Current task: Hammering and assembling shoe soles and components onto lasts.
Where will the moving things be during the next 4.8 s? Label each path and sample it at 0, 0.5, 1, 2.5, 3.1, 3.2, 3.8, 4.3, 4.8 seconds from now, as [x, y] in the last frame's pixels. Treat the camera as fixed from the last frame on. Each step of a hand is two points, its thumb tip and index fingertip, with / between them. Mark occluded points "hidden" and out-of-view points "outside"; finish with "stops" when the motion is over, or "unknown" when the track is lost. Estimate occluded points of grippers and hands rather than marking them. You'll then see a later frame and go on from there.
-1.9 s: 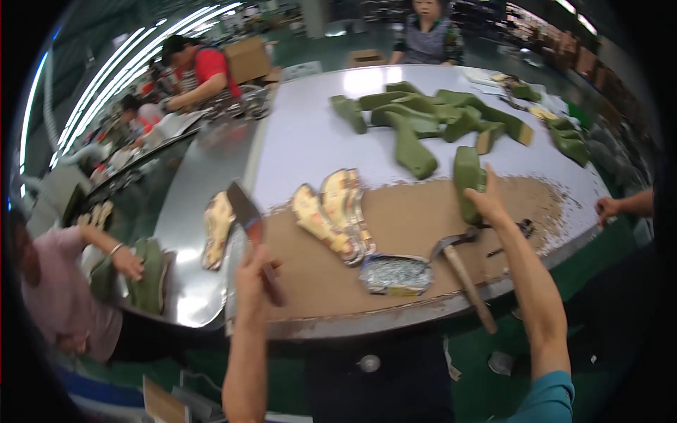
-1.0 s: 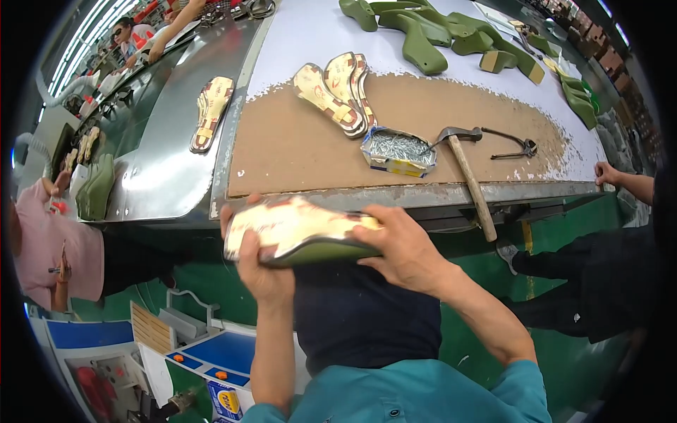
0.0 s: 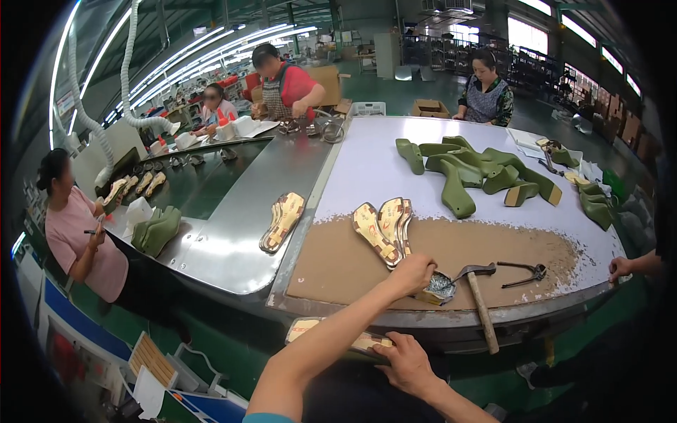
wooden-handled hammer: [478, 302] [478, 302] [481, 292] [473, 354] [430, 350] [442, 335] [487, 340] [440, 345] [509, 293]
green shoe last: [354, 353] [332, 358] [382, 358] [382, 358] [377, 358] [376, 358] [372, 359] [374, 355] [219, 228]
yellow patterned insole: [344, 337] [331, 344] [347, 347] [350, 347] [349, 345] [348, 345] [348, 345] [347, 343] [224, 242]
left hand: [434, 270]/[435, 269] [383, 341]/[382, 336] [385, 346]/[387, 342] [377, 365]/[383, 336] [383, 365]/[385, 339] [382, 364]/[384, 339] [382, 364]/[384, 340] [381, 364]/[382, 334] [209, 244]/[196, 242]
right hand: [380, 367]/[376, 347] [381, 373]/[379, 350] [486, 323]/[487, 305] [469, 391]/[480, 365] [460, 382]/[463, 357] [464, 373]/[465, 344] [465, 383]/[474, 356] [453, 377]/[456, 354] [509, 316]/[513, 299]

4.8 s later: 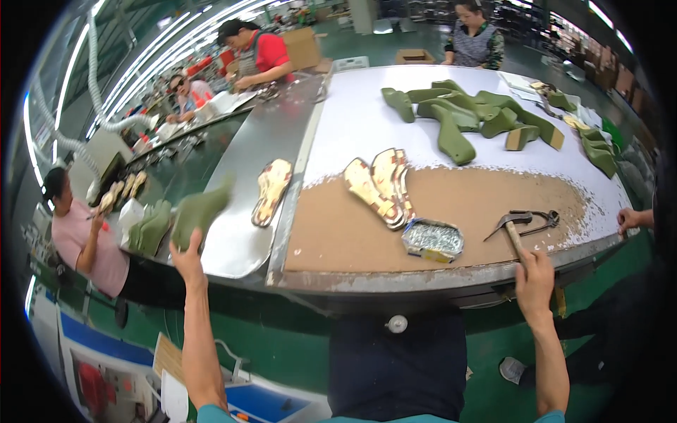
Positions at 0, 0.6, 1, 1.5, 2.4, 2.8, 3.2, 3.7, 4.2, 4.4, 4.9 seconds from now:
wooden-handled hammer: [516, 241] [520, 255] stops
green shoe last: [201, 215] [204, 235] stops
green shoe last: [399, 104] [399, 104] [399, 104] [372, 97] [407, 135] [399, 123] [436, 232] [364, 319] [361, 336] [375, 337] [371, 333]
yellow patterned insole: [370, 191] [365, 165] [536, 187] [491, 221] [505, 225] [506, 211] [462, 216] [360, 296] [353, 319] stops
left hand: [196, 234]/[184, 234] [241, 209]/[224, 195] [441, 154]/[425, 134] [386, 102]/[368, 87] [415, 130]/[400, 116] [389, 129]/[384, 125] [405, 264]/[396, 234] [318, 281]/[307, 261] [370, 268]/[377, 244] [424, 227]/[425, 225] [435, 230]/[431, 226]
right hand: [518, 266]/[521, 248] [380, 196]/[384, 190] [516, 230]/[516, 229] [488, 262]/[497, 253] [481, 264]/[494, 253] [490, 256]/[499, 243] [425, 289]/[454, 249] [405, 322]/[405, 288] [398, 333]/[390, 306] stops

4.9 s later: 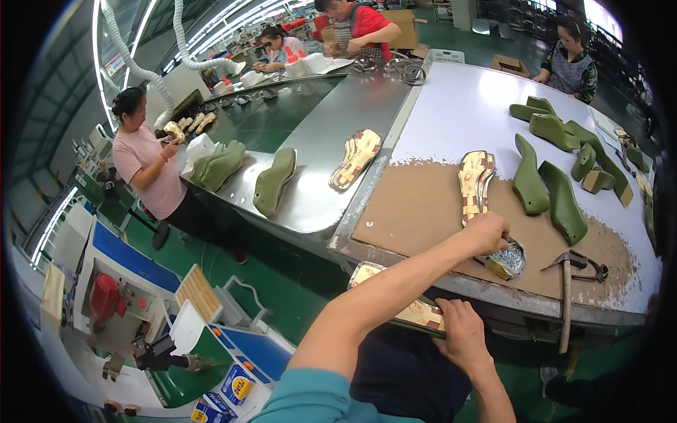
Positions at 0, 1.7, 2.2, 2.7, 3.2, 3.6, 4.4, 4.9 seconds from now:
wooden-handled hammer: [566, 296] [488, 340] [490, 349] [508, 347] [584, 326] [559, 348] [553, 291] [556, 290]
green shoe last: [413, 327] [448, 334] [445, 334] [440, 333] [430, 332] [430, 333] [333, 202] [289, 198]
yellow patterned insole: [402, 302] [409, 306] [415, 309] [415, 309] [406, 307] [408, 307] [339, 226] [309, 203]
left hand: [501, 245]/[499, 240] [442, 323]/[444, 315] [418, 337]/[441, 307] [421, 334]/[440, 303] [425, 333]/[440, 306] [425, 333]/[439, 307] [314, 215]/[309, 196] [284, 217]/[269, 211]
right hand: [437, 336]/[440, 302] [490, 379]/[499, 352] [475, 381]/[487, 358] [492, 382]/[516, 358] [529, 377]/[560, 350] [518, 378]/[538, 362] [555, 321]/[560, 299] [561, 323]/[566, 300]

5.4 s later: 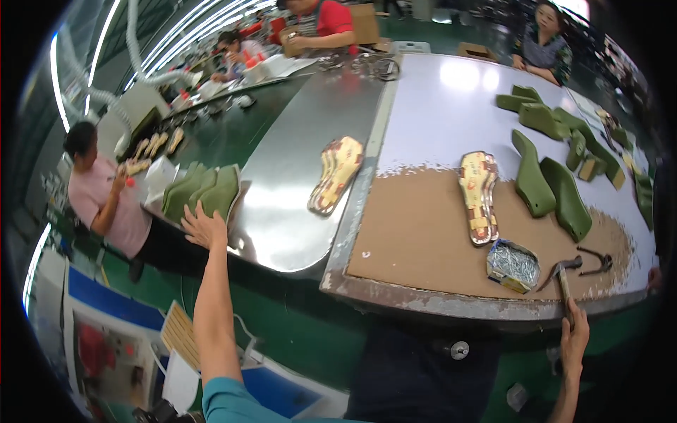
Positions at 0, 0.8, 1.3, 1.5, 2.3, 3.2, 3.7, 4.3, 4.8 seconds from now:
wooden-handled hammer: [565, 291] [570, 308] [570, 308] [570, 308] [570, 308] [570, 308] [570, 308] [575, 305] [545, 344]
green shoe last: [532, 177] [532, 177] [495, 215] [449, 272] [415, 367] [437, 351] [446, 355] [461, 364] [467, 363]
yellow patterned insole: [336, 174] [288, 142] [418, 238] [427, 243] [425, 352] [424, 336] [416, 342] [446, 351] [451, 351]
left hand: [221, 208]/[204, 206] [291, 172]/[283, 160] [414, 246]/[408, 219] [427, 256]/[461, 255] [355, 337]/[348, 313] [510, 250]/[508, 244] [464, 333]/[462, 326] [459, 346]/[461, 343] [461, 346]/[464, 343]
right hand: [567, 324]/[571, 301] [529, 220]/[554, 193] [526, 258]/[504, 236] [481, 319]/[473, 277] [445, 367]/[453, 352] [443, 359]/[452, 344] [447, 360]/[454, 345] [565, 331]/[574, 310] [532, 381]/[547, 356]

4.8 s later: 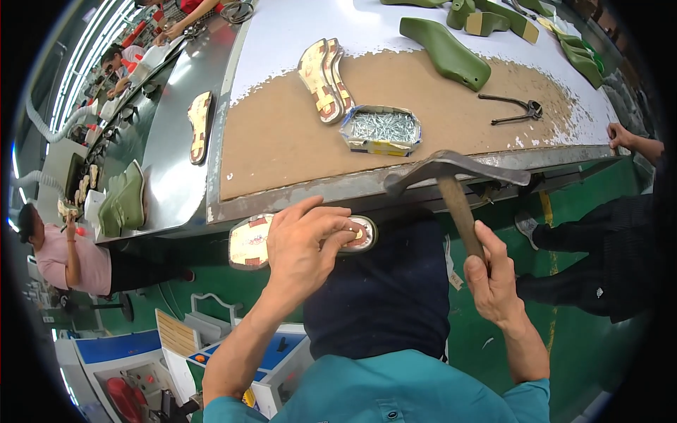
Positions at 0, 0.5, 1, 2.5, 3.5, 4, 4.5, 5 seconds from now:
wooden-handled hammer: [458, 209] [429, 233] [445, 243] [439, 240] [495, 154] stops
green shoe last: [354, 252] [347, 252] [351, 250] [352, 244] [149, 192] stops
green shoe last: [449, 54] [449, 54] [449, 54] [449, 54] [441, 49] [466, 47] [470, 59] [259, 124]
yellow patterned insole: [301, 238] [303, 236] [300, 239] [310, 233] hidden hidden [163, 190] [163, 190]
yellow patterned insole: [319, 80] [319, 80] [319, 80] [319, 80] [319, 80] [301, 58] [201, 85] [276, 105]
yellow patterned insole: [334, 79] [334, 79] [334, 79] [334, 79] [334, 79] [320, 55] [297, 101] [297, 101]
left hand: [345, 233]/[348, 229] [352, 249]/[347, 219] [345, 257]/[335, 218] [354, 248]/[337, 217] [172, 173]/[154, 165] [315, 86]/[285, 68] [216, 75]/[212, 79] [212, 99]/[281, 72]
right hand: [468, 262]/[474, 225] [457, 280]/[458, 246] [444, 290]/[454, 257] [438, 286]/[445, 254] [454, 85]/[467, 48] [463, 62]/[469, 69] [473, 57]/[466, 64] [341, 147]/[342, 112]

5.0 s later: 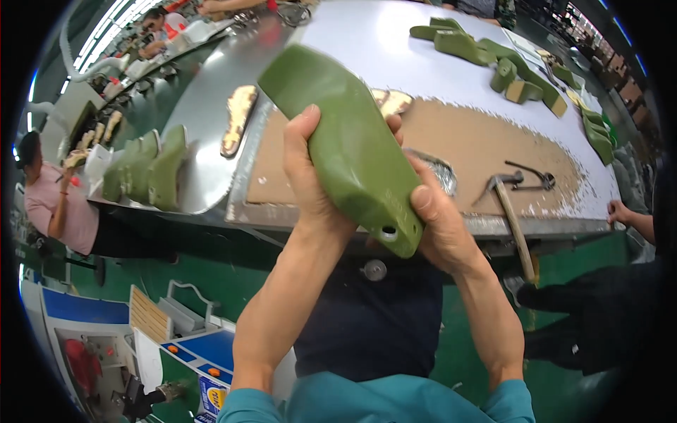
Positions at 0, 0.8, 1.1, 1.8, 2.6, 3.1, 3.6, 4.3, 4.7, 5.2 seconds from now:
wooden-handled hammer: [511, 220] [511, 220] [511, 220] [511, 220] [519, 227] [495, 288] [473, 279] [492, 298] [476, 301] [437, 299]
green shoe last: [347, 148] [342, 294] [354, 289] [369, 290] [388, 288] [385, 290] [382, 287] [386, 289] [384, 290] [379, 287]
yellow patterned insole: [387, 143] [330, 274] [334, 267] [333, 264] [350, 264] [342, 266] [360, 265] [348, 269] stops
left hand: [308, 106]/[374, 104] [388, 186]/[403, 169] [423, 175]/[422, 169] [385, 243]/[385, 241] [378, 270]/[379, 266] [380, 273]/[380, 268] [362, 291]/[375, 250] [369, 290]/[378, 252] stops
right hand: [417, 193]/[408, 157] [381, 287]/[378, 259] [374, 287]/[375, 257] [373, 287]/[374, 259] [511, 261]/[521, 232] [478, 330]/[497, 303] [469, 316]/[473, 286] [471, 337]/[495, 307] [468, 339]/[488, 311] [429, 332]/[444, 309]

